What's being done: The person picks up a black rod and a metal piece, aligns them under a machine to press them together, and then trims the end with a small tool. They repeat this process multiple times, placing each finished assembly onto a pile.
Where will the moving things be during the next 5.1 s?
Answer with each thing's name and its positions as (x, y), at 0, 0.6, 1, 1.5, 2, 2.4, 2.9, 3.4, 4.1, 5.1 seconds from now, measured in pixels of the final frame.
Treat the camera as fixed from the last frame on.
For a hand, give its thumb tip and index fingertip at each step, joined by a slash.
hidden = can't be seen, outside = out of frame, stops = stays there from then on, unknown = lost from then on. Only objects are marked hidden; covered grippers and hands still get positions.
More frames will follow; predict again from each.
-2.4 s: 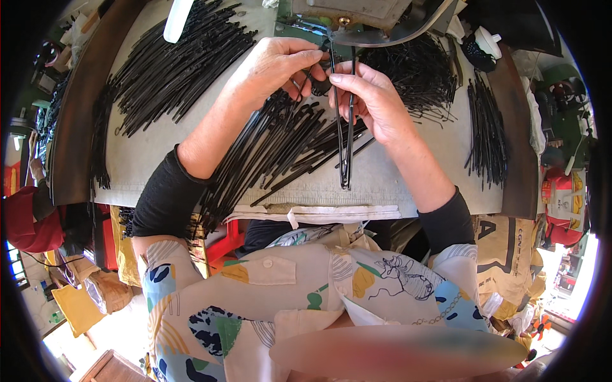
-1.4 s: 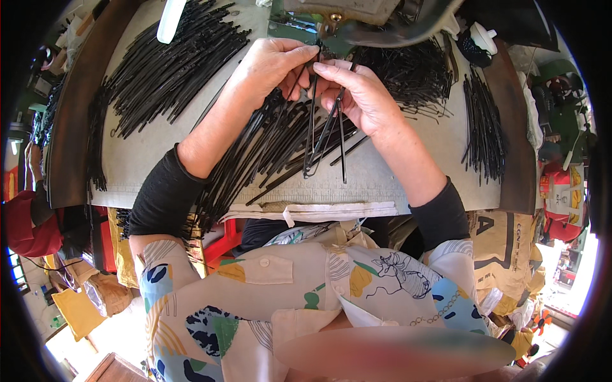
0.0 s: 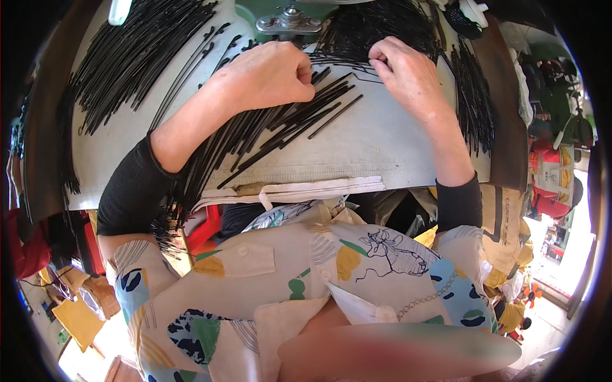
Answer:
short black channel rod: hidden (290, 73) (261, 52) (259, 43) (258, 34) (258, 29) (317, 62) (332, 60) (333, 93) (335, 87)
thin hooked metal wire: hidden (364, 70) (320, 51) (322, 50) (323, 41) (323, 40) (336, 34) (349, 29) (298, 48) (301, 43)
left hand: (305, 87)/(294, 81) (299, 69)/(296, 61) (280, 35)/(288, 41) (277, 23)/(286, 30) (278, 15)/(285, 22) (275, 15)/(283, 23) (309, 39)/(312, 49) (196, 34)/(193, 33) (262, 35)/(260, 30) (269, 31)/(269, 28)
right hand: (379, 60)/(380, 59) (380, 71)/(379, 66) (327, 64)/(318, 58) (327, 56)/(314, 52) (328, 45)/(314, 44) (326, 44)/(311, 42) (360, 24)/(340, 19) (356, 21)/(339, 21) (296, 50)/(282, 46) (299, 42)/(287, 35)

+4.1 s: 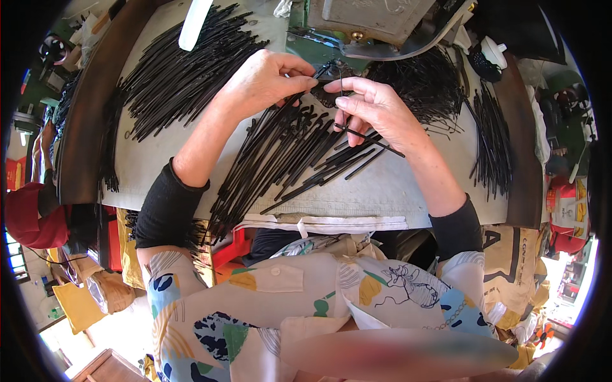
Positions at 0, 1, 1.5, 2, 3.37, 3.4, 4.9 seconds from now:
short black channel rod: (370, 140) (372, 134) (352, 138) (347, 94) (346, 64) (346, 63) (363, 118)
long black umbrella rib: (292, 95) (298, 95) (297, 99) (312, 100) (333, 63) (332, 62) (364, 119)
left hand: (312, 82)/(310, 76) (319, 79)/(318, 74) (322, 81)/(322, 82) (325, 100)/(318, 108) (304, 60)/(306, 72) (304, 60)/(307, 72) (286, 83)/(282, 73)
right hand: (341, 100)/(328, 93) (344, 92)/(333, 83) (332, 120)/(316, 121) (353, 93)/(341, 91) (385, 65)/(374, 64) (385, 64)/(374, 64) (357, 110)/(346, 99)

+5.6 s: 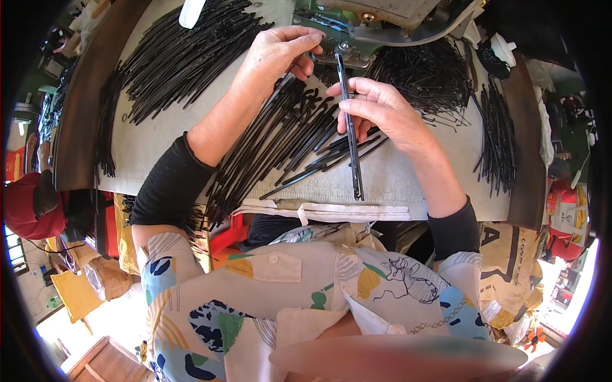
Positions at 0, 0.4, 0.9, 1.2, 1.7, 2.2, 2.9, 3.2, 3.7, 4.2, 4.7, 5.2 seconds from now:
short black channel rod: (349, 124) (351, 124) (354, 122) (356, 123) (359, 119) (360, 129) (372, 114) (374, 114) (364, 120) (434, 108) hidden hidden
long black umbrella rib: (349, 124) (351, 122) (354, 122) (356, 122) (358, 115) (356, 117) (348, 113) (351, 110) (346, 113) (434, 108) hidden hidden
thin black rod with hooked tip: (273, 95) hidden hidden hidden hidden hidden (308, 114) (310, 108) (306, 108) (445, 149) hidden hidden
short black channel rod: hidden hidden hidden hidden hidden hidden hidden hidden hidden hidden (348, 101) (330, 103)
left hand: (320, 35)/(323, 36) (328, 48)/(333, 46) (331, 50)/(338, 47) (334, 51)/(340, 48) (341, 44)/(341, 41) (340, 46)/(336, 55) (346, 50)/(345, 68) (344, 50)/(343, 67) (343, 48)/(339, 70) (356, 88)/(349, 88) (339, 105)/(328, 102) (339, 96)/(338, 89)
right hand: (344, 103)/(332, 97) (346, 99)/(333, 92) (350, 96)/(335, 92) (351, 97)/(336, 91) (355, 86)/(338, 81) (353, 82)/(347, 85) (350, 71)/(344, 71) (351, 69)/(345, 71) (352, 65)/(341, 76) (429, 96)/(411, 95) (450, 107)/(451, 92) (384, 96)/(386, 91)

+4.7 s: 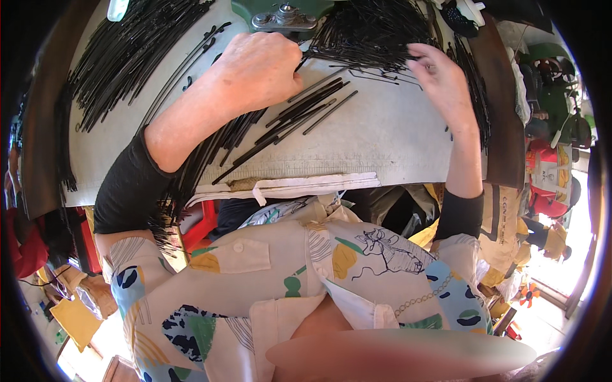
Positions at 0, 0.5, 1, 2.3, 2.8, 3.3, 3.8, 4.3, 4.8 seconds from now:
short black channel rod: (296, 67) (277, 71) (273, 49) (255, 26) (258, 27) (278, 28) (298, 42) (317, 55) (316, 61)
thin hooked metal wire: hidden (321, 56) (320, 39) (307, 28) (306, 28) (325, 25) (328, 25) (332, 26) (336, 26)
left hand: (287, 72)/(275, 71) (285, 62)/(285, 56) (286, 40)/(282, 42) (275, 18)/(275, 19) (276, 19)/(276, 22) (288, 17)/(288, 29) (296, 60)/(283, 64) (128, 46)/(125, 45) (170, 21)/(163, 23)
right hand: (413, 64)/(414, 49) (338, 58)/(339, 52) (329, 46)/(331, 44) (309, 26)/(304, 29) (309, 27)/(305, 31) (335, 24)/(323, 19) (335, 25)/(320, 24) (343, 21)/(326, 20) (339, 22)/(323, 22)

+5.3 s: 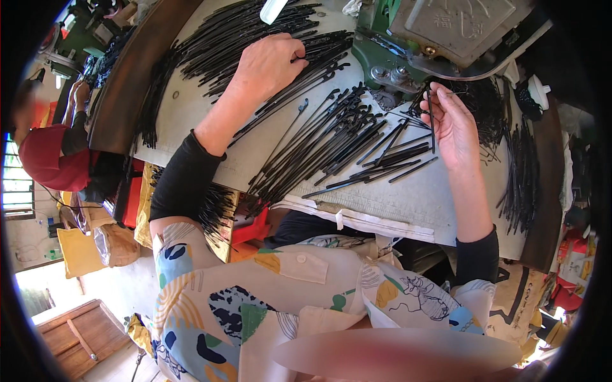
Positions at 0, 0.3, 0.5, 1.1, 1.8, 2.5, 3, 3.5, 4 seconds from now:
short black channel rod: (431, 120) (422, 116) (412, 112) (414, 132) (418, 139) (422, 148) stops
long black umbrella rib: hidden hidden hidden hidden (341, 101) (356, 98) stops
left hand: (303, 61)/(297, 53) (309, 61)/(305, 53) (297, 59)/(296, 52) (314, 56)/(317, 45) (386, 66)/(383, 61) (398, 73)/(396, 67) (398, 73)/(397, 65) (400, 73)/(398, 64) (403, 73)/(392, 86)
right hand: (443, 92)/(431, 86) (443, 93)/(430, 88) (426, 89)/(414, 88) (413, 98)/(401, 95) (408, 112)/(394, 103) (403, 113)/(392, 105) (404, 110)/(393, 100) stops

